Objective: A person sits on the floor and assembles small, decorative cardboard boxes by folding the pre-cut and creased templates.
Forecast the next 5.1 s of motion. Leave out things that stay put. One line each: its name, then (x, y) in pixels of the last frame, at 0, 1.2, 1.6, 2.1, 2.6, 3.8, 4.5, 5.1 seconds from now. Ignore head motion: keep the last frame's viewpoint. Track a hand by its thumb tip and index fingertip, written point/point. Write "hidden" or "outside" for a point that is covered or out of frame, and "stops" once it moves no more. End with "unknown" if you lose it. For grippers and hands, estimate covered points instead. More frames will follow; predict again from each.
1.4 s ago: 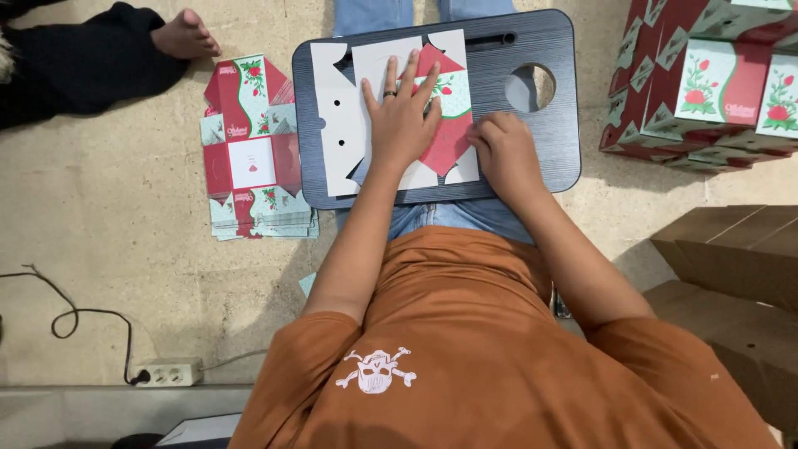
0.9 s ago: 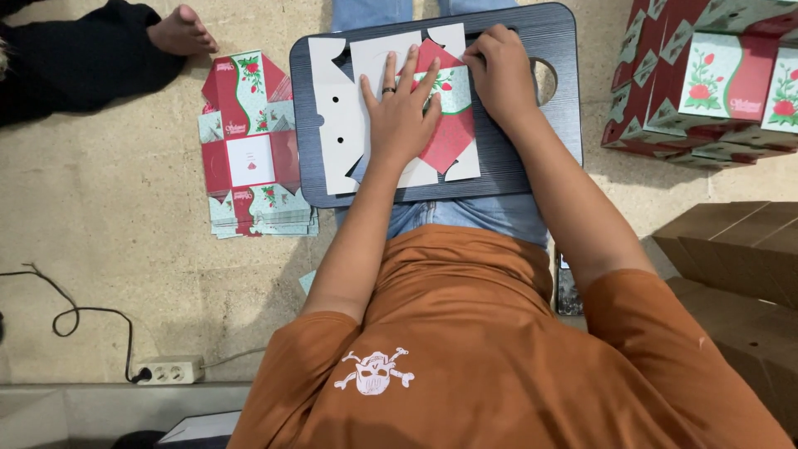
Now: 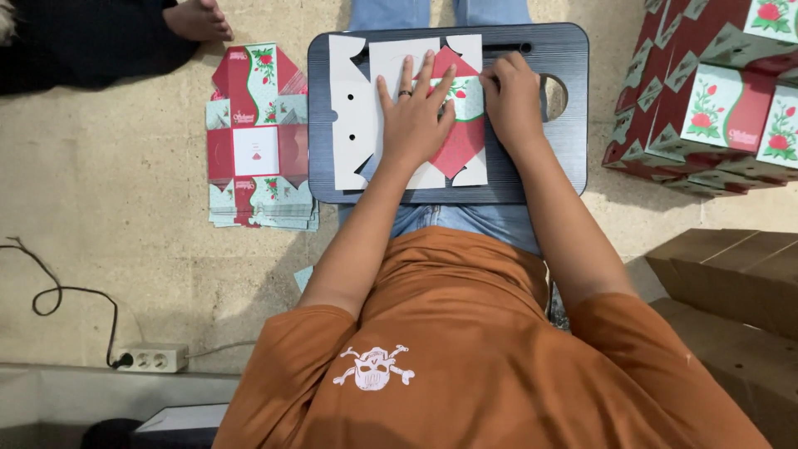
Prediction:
left hand: (450, 101)/(454, 66) (451, 102)/(456, 67) (452, 102)/(456, 66) (447, 106)/(450, 71) (402, 93)/(419, 73) (381, 80)/(346, 63) (356, 85)/(376, 60) (416, 94)/(443, 89)
right hand: (484, 79)/(485, 83) (484, 77)/(479, 80) (484, 106)/(486, 110) (485, 143)/(486, 141) (484, 130)/(483, 130) (444, 120)/(444, 66) (466, 146)/(461, 49) (460, 157)/(458, 49)

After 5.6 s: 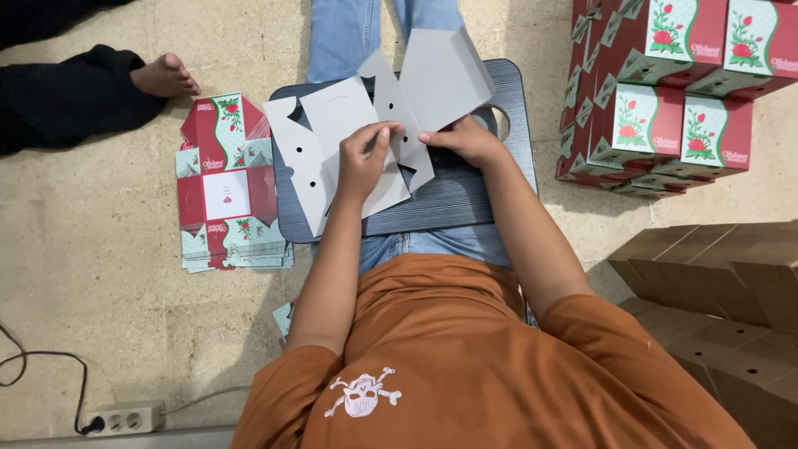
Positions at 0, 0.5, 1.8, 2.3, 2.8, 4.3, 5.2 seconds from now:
red and mint floral cardboard box: (387, 122) (384, 120) (382, 119) (381, 120) (413, 85) (389, 75) (392, 73)
left hand: (385, 125)/(399, 124) (389, 127)/(400, 126) (390, 128)/(401, 127) (398, 134)/(405, 131) (403, 172)/(404, 136) (388, 120)/(377, 101) (392, 125)/(385, 106)
right hand: (416, 136)/(423, 102) (416, 124)/(426, 114) (414, 129)/(434, 114) (415, 145)/(422, 113) (449, 85)/(465, 87) (424, 100)/(425, 88) (412, 111)/(414, 102)

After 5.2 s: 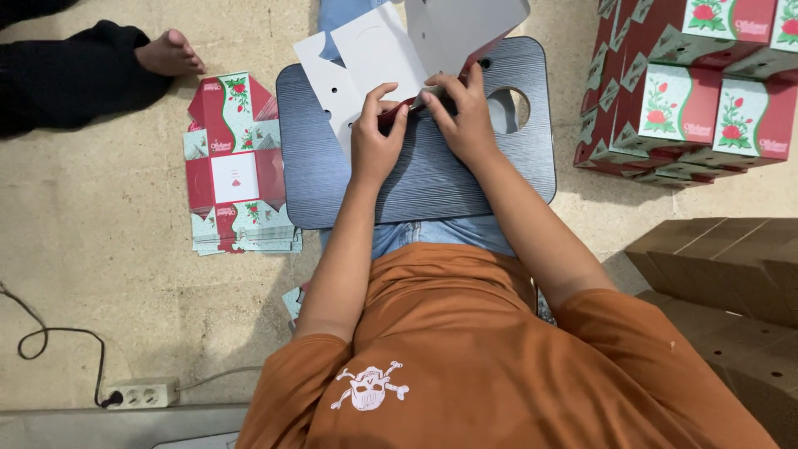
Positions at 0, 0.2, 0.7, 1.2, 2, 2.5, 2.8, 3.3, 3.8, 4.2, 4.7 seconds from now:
red and mint floral cardboard box: (405, 52) (401, 55) (387, 62) (383, 62) (375, 64) (371, 75) (370, 75) (372, 72) (380, 64) stops
left hand: (404, 109)/(397, 89) (402, 109)/(397, 88) (397, 114)/(397, 87) (398, 114)/(396, 89) (397, 113)/(394, 89) (370, 192)/(364, 150) (371, 170)/(369, 152) (358, 121)/(364, 124) (378, 109)/(381, 103) (376, 121)/(373, 108) (379, 116)/(377, 89)
right hand: (425, 94)/(427, 84) (424, 96)/(424, 81) (416, 110)/(406, 82) (417, 115)/(407, 83) (418, 124)/(406, 84) (423, 110)/(405, 82) (426, 107)/(411, 79) (419, 110)/(406, 79) (418, 117)/(401, 87) (419, 111)/(402, 87) (416, 121)/(397, 91)

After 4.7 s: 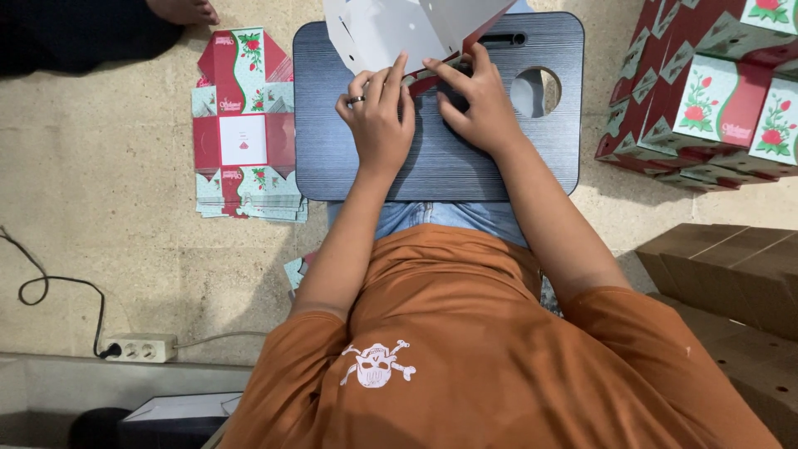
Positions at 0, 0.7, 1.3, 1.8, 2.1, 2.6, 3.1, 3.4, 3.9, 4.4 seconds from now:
red and mint floral cardboard box: (405, 32) (418, 30) (423, 32) (403, 36) (394, 38) (411, 40) (413, 40) stops
left hand: (402, 87)/(404, 56) (416, 90)/(411, 62) (415, 100)/(428, 86) (366, 99)/(385, 88) (367, 93)/(377, 78) (393, 91)/(327, 64) (446, 121)/(444, 84) (453, 125)/(443, 92) (454, 122)/(440, 84) (451, 123)/(440, 85)
right hand: (441, 96)/(425, 61) (448, 73)/(449, 61) (469, 71)/(483, 26) (472, 61)/(466, 38) (456, 71)/(458, 44) (446, 85)/(445, 62) (443, 84)/(444, 65) (456, 73)/(448, 62) (455, 68)/(464, 35) (457, 62)/(490, 14)

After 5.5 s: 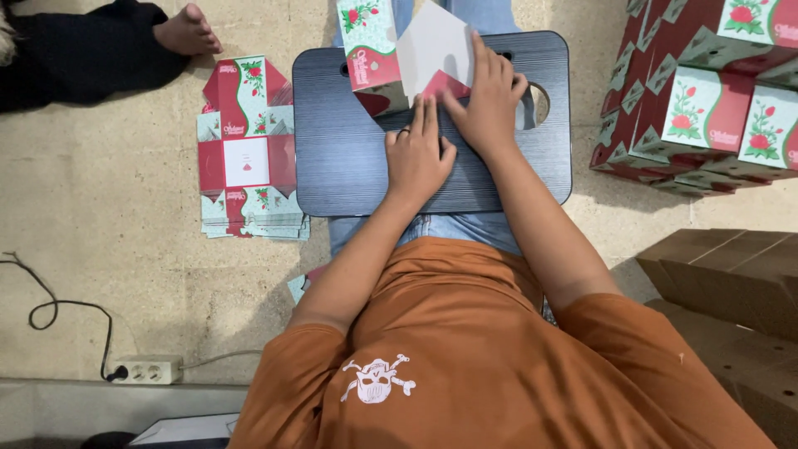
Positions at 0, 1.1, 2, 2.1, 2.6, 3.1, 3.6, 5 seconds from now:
red and mint floral cardboard box: (405, 57) (418, 59) (425, 64) stops
left hand: (442, 142)/(430, 96) (362, 175)/(370, 168) (238, 195)/(211, 202) (240, 195)/(218, 204) (240, 196)/(206, 202) (242, 196)/(215, 201) (242, 198)/(184, 193) (254, 210)/(225, 221)
right hand: (441, 88)/(475, 34) (452, 85)/(478, 44) (450, 87)/(468, 53) stops

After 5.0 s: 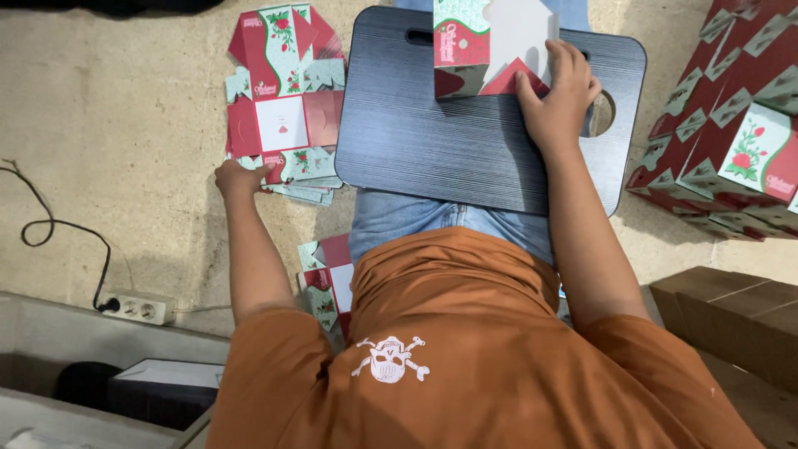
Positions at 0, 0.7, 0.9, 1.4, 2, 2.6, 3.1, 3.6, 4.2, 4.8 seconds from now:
flat floral box template: (279, 107) (274, 105) (266, 92) (262, 102) (283, 119) (282, 119) stops
stack of flat box templates: (291, 122) (291, 122) (291, 122) (291, 122) (291, 122) (279, 112) stops
left hand: (275, 164)/(243, 169) (275, 164)/(225, 160) (267, 157)/(228, 161) (260, 161)/(239, 156) (257, 160)/(236, 159) (247, 162)/(230, 150) (240, 163)/(226, 149) (243, 167)/(226, 155) stops
right hand: (521, 73)/(546, 44) (520, 74)/(545, 45) (521, 75)/(546, 45) (531, 62)/(595, 23) (285, 222)/(297, 181) (301, 169)/(327, 166) (300, 160)/(324, 155) (310, 159)/(328, 150) (311, 163)/(320, 153) (311, 164)/(327, 149)

